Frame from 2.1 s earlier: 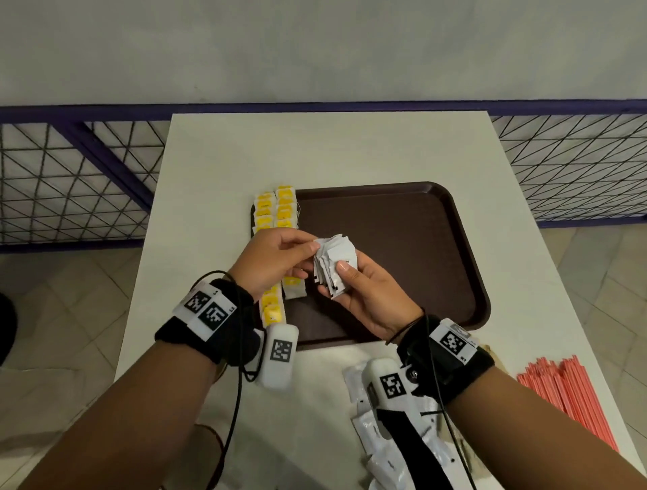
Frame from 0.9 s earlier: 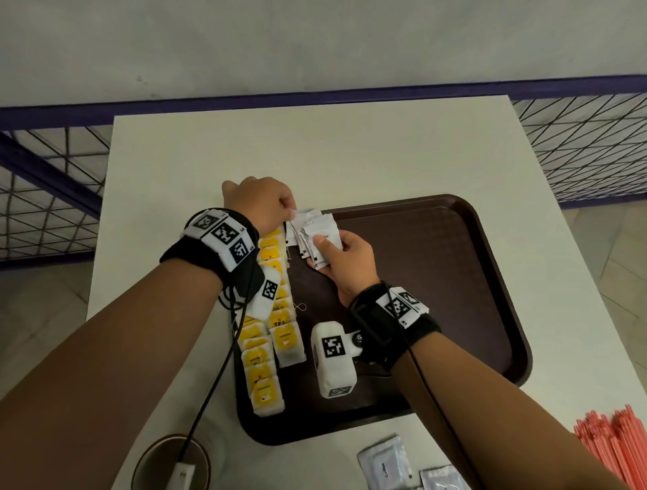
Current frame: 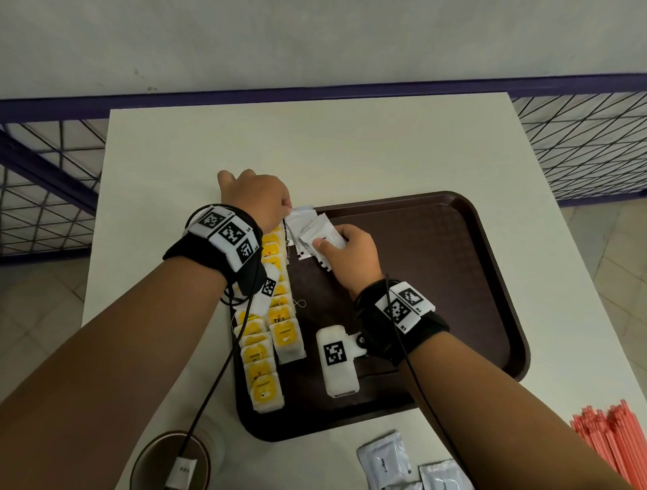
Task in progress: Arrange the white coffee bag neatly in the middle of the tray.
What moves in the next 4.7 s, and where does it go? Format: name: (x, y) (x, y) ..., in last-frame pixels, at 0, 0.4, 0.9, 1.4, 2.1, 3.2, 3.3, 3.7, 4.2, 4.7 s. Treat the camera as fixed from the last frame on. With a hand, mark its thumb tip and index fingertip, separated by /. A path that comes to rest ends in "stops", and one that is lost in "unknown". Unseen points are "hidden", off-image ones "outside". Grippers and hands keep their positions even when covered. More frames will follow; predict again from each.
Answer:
stack of white coffee bags: (314, 235) (317, 249) (317, 266) (313, 242) (313, 232) (327, 273) (324, 280) (326, 290) (331, 289) (323, 308)
left hand: (285, 200)/(285, 210) (284, 201)/(283, 209) (276, 202)/(284, 210) (276, 202)/(283, 210) (274, 195)/(287, 210) (306, 253)/(323, 249) (310, 252)/(318, 250) (291, 247)/(302, 253) (302, 257)/(312, 252) (299, 255)/(311, 258)
right hand: (315, 238)/(321, 233) (318, 251)/(321, 250) (319, 269)/(321, 264) (315, 247)/(318, 238) (315, 235)/(318, 227) (328, 271)/(326, 260) (323, 277)/(322, 263) (323, 282)/(330, 274) (330, 282)/(334, 277) (324, 298)/(329, 297)

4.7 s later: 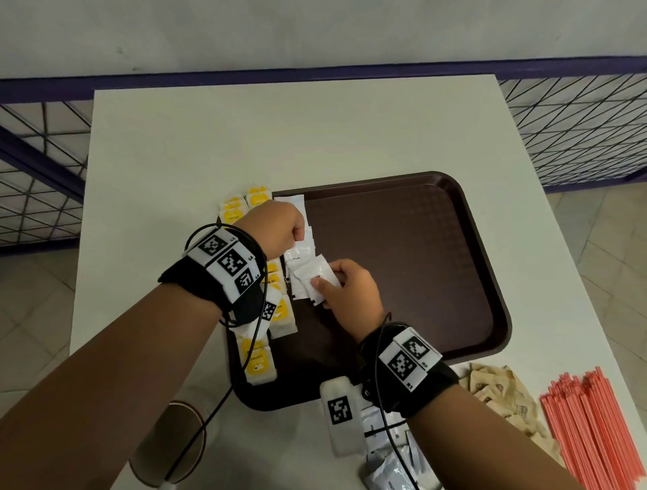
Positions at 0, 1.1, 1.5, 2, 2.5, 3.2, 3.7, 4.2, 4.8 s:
stack of white coffee bags: (310, 273) (304, 268) (296, 249) stops
left hand: (289, 234)/(301, 237) (288, 236)/(300, 242) (284, 237)/(298, 234) (286, 289)/(295, 275) (265, 251)/(276, 240) (263, 255)/(274, 242) (290, 284)/(299, 271) (295, 278)/(305, 267) (313, 310)/(324, 299)
right hand: (314, 275)/(319, 274) (314, 296)/(322, 287) (314, 290)/(318, 272) (317, 280)/(314, 262) (319, 250)/(305, 231) (321, 233)/(301, 209) (307, 318)/(321, 291) (308, 306)/(310, 279) (321, 311)/(326, 284)

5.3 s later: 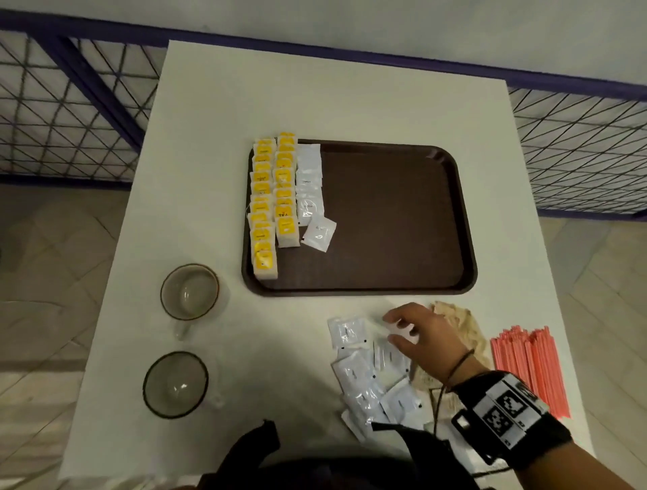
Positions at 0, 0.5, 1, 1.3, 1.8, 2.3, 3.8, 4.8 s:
bunch of white coffee bags: (349, 333) (348, 339) (346, 345) (333, 332) (330, 320) (330, 315) (304, 337) (275, 321)
white coffee bag: hidden hidden (363, 446) (363, 446) (363, 446) (363, 446) (337, 400) (347, 363)

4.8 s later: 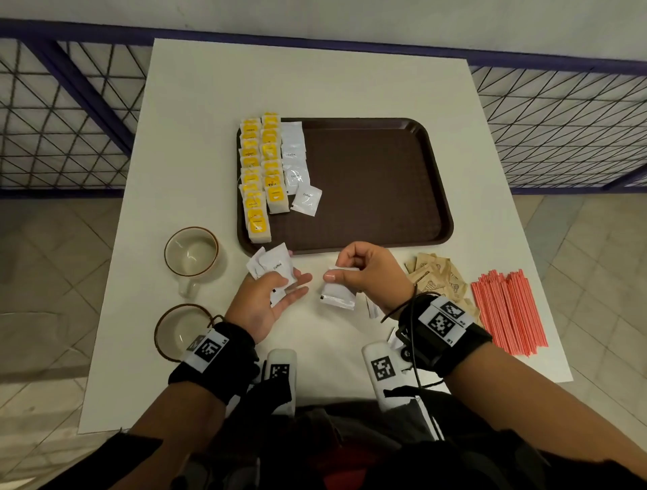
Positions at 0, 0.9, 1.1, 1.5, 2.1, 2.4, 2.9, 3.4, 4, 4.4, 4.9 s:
bunch of white coffee bags: (272, 268) (300, 281) (300, 279) (300, 272) (299, 259) (299, 272) (296, 255) (272, 254) (292, 263) (288, 268) (297, 267)
white coffee bag: (338, 289) (338, 289) (338, 289) (346, 289) (330, 269) (324, 293) hidden hidden hidden hidden hidden
white coffee bag: hidden (402, 347) (402, 347) (390, 346) (391, 289) (354, 288) (329, 273) (330, 262) (306, 272) hidden hidden
white coffee bag: (374, 307) (374, 307) (374, 307) (374, 307) (374, 307) (374, 307) (374, 307) (374, 307) (374, 307) (368, 304) (316, 261)
left hand: (286, 280)/(294, 259) (321, 287)/(325, 284) (318, 291)/(302, 290) (346, 298)/(347, 271) (322, 281)/(314, 263) (319, 295)/(313, 275) (322, 251)/(324, 241) (292, 243)/(293, 228) (310, 265)/(316, 249) (302, 259)/(312, 251) (317, 264)/(320, 254)
right hand: (322, 277)/(340, 267) (362, 266)/(365, 252) (407, 328)/(408, 317) (383, 349)/(384, 324) (380, 290)/(374, 275) (331, 285)/(323, 262) (321, 258)/(330, 255) (332, 257)/(337, 242) (362, 261)/(372, 257) (372, 310)/(374, 296) (310, 269)/(330, 275)

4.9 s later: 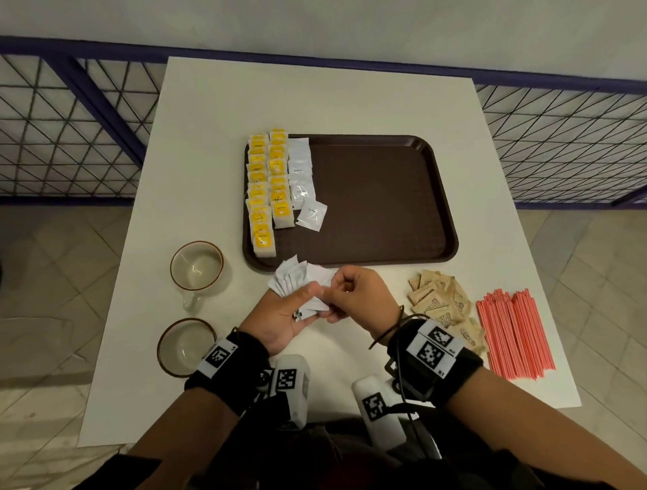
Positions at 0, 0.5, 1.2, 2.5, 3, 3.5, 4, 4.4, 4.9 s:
bunch of white coffee bags: (300, 284) (300, 286) (297, 278) (289, 183) (297, 177) (302, 189) (321, 205) (324, 206) (329, 208)
small stack of white coffee bags: hidden hidden (315, 267) (335, 223) (327, 195) (325, 226) (324, 227) (324, 225) (323, 232)
left hand: (320, 282)/(324, 271) (321, 286)/(327, 266) (309, 272)/(320, 256) (298, 189)/(288, 192) (301, 190)/(296, 174) (305, 193)/(305, 190) (310, 211)/(316, 195) (321, 206)/(323, 200) (326, 210)/(326, 205)
right hand: (314, 287)/(333, 293) (297, 330)/(294, 252) (309, 287)/(307, 265) (334, 225)/(332, 220) (326, 196)/(326, 190) (328, 225)/(325, 222) (325, 229)/(324, 221) (324, 227)/(322, 220) (326, 232)/(323, 230)

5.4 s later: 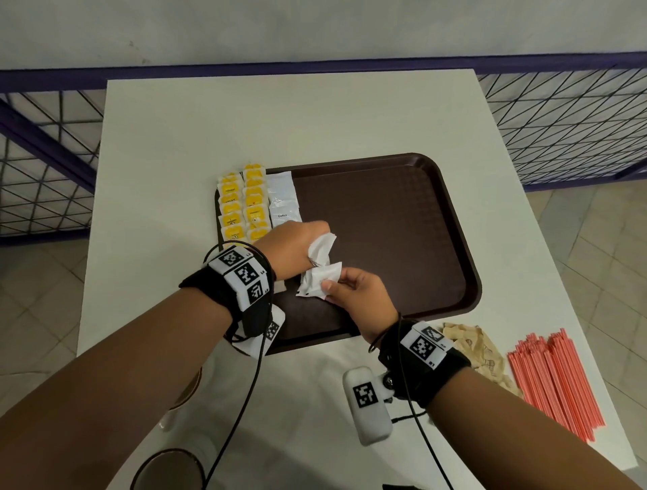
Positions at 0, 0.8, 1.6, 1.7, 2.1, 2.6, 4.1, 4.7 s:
bunch of white coffee bags: (321, 249) (292, 221) (294, 227) (295, 232) (298, 230) (285, 214) (265, 208) (264, 206)
small stack of white coffee bags: (320, 281) (301, 255) (300, 270) (300, 270) (305, 265) (303, 271) stops
left hand: (323, 252)/(320, 246) (293, 234)/(289, 221) (289, 239)/(291, 224) (289, 243)/(290, 230) (293, 236)/(292, 227) (282, 226)/(280, 216) (276, 225)/(265, 207) (279, 221)/(265, 208)
right hand: (323, 283)/(320, 280) (305, 256)/(304, 249) (309, 264)/(314, 251) (314, 261)/(314, 253) (319, 255)/(319, 250) (315, 254)/(319, 240) (294, 260)/(298, 244) (305, 241)/(302, 226)

